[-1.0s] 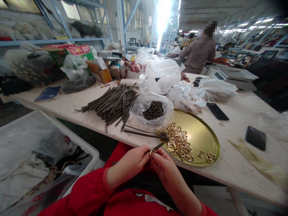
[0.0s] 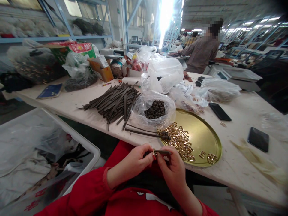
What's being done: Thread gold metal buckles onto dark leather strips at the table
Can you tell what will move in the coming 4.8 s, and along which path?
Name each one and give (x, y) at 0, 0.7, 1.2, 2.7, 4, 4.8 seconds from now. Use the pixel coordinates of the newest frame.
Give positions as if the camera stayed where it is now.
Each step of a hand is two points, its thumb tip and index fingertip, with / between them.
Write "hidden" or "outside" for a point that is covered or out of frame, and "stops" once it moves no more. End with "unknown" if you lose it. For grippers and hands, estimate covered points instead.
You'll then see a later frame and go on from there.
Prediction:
dark leather strip: (149, 154) (149, 155) (149, 154) (150, 157) (148, 160) (144, 131)
gold metal buckle: (154, 154) (155, 155) (154, 153) (154, 155) (161, 158) (152, 131)
left hand: (155, 155)/(154, 159) (153, 157)/(152, 160) (153, 155)/(153, 159) (153, 157)/(158, 158) (158, 163)/(166, 150) (150, 132)/(151, 135)
right hand: (160, 154)/(160, 153) (158, 159)/(157, 160) (157, 155)/(159, 154) (160, 158)/(156, 153) (161, 157)/(163, 149) (159, 113)/(159, 113)

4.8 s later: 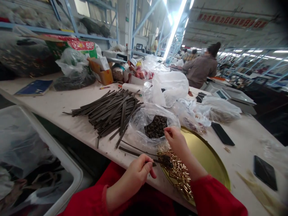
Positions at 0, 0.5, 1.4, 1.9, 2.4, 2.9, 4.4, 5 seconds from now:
dark leather strip: (145, 160) (144, 158) (155, 178) (158, 180) (155, 195) outside (157, 202) outside
gold metal buckle: (155, 161) (156, 161) (166, 179) (161, 181) (160, 189) (169, 212) (168, 206) outside
small dark leather loop: hidden (163, 132) (169, 181) (161, 181) (158, 192) outside (163, 201) outside
left hand: (152, 164)/(153, 167) (152, 157)/(151, 160) (164, 180)/(164, 184) (159, 181)/(164, 177) (167, 203)/(162, 170) outside/(171, 187) (164, 210)/(168, 178) outside
right hand: (163, 133)/(162, 133) (162, 135)/(162, 135) (170, 188)/(167, 178) (164, 184)/(161, 178) (170, 198)/(161, 189) outside/(153, 205) (173, 206)/(172, 201) outside

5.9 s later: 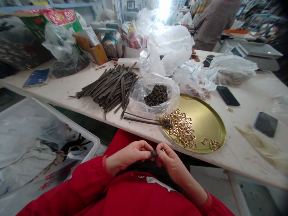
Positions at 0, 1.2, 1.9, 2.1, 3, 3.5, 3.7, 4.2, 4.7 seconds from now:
dark leather strip: (151, 154) (157, 153) (154, 142) (143, 122) (145, 122) (143, 121) stops
gold metal buckle: (157, 154) hidden (158, 144) (172, 124) (168, 126) stops
small dark leather loop: (153, 154) hidden (158, 143) (167, 122) hidden hidden hidden hidden hidden
dark leather strip: hidden hidden hidden hidden (116, 95) (146, 139) (146, 138) (127, 125) (133, 123)
left hand: (153, 155)/(153, 153) (164, 160)/(161, 163) (159, 144)/(156, 147) (151, 122)/(152, 123) (120, 94)/(119, 96) (130, 156)/(140, 144) (138, 144)/(145, 133) (139, 111)/(141, 113) (138, 110)/(141, 107)
right hand: (157, 150)/(159, 154) (164, 158)/(159, 152) (167, 139)/(160, 138) (175, 120)/(169, 120) (164, 129)/(163, 122) (147, 130)/(146, 131) (139, 134)/(140, 138) (158, 96)/(157, 95) (156, 97)/(155, 95)

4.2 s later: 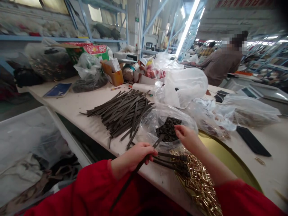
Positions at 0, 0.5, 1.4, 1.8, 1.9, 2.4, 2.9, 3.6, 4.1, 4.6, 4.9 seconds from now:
dark leather strip: (138, 168) (145, 165) outside outside outside outside outside outside outside outside outside
small dark leather loop: hidden (170, 128) (190, 174) (186, 185) (184, 185) (181, 187) (179, 201) (172, 203) (173, 207) (170, 212) (174, 211)
left hand: (155, 152)/(156, 155) (152, 147)/(156, 144) (173, 195)/(175, 187) (177, 211)/(178, 201) (175, 211)/(176, 201) (171, 193)/(172, 199) (169, 209)/outside (163, 215)/(171, 208) (162, 210)/outside outside outside
right hand: (175, 132)/(172, 129) (171, 131)/(170, 127) (194, 174)/(192, 174) (190, 186)/(184, 177) (189, 187)/(182, 178) (186, 191)/(183, 179) (182, 208)/(178, 189) (175, 209)/(169, 192) (177, 212)/(171, 196) outside/(167, 203) (176, 213)/(171, 198)

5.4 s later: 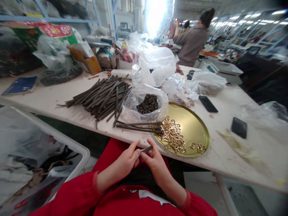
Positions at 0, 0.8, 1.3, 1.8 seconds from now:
dark leather strip: (129, 164) (138, 143) (135, 148) (137, 150)
gold metal buckle: hidden (167, 122) (153, 142) (150, 146)
left hand: (141, 150)/(142, 144) (148, 136)/(148, 142) (151, 139)/(151, 141) (148, 146)/(149, 147)
right hand: (141, 153)/(146, 140) (168, 122)/(169, 124) (154, 143)/(153, 137) (150, 145)/(149, 142)

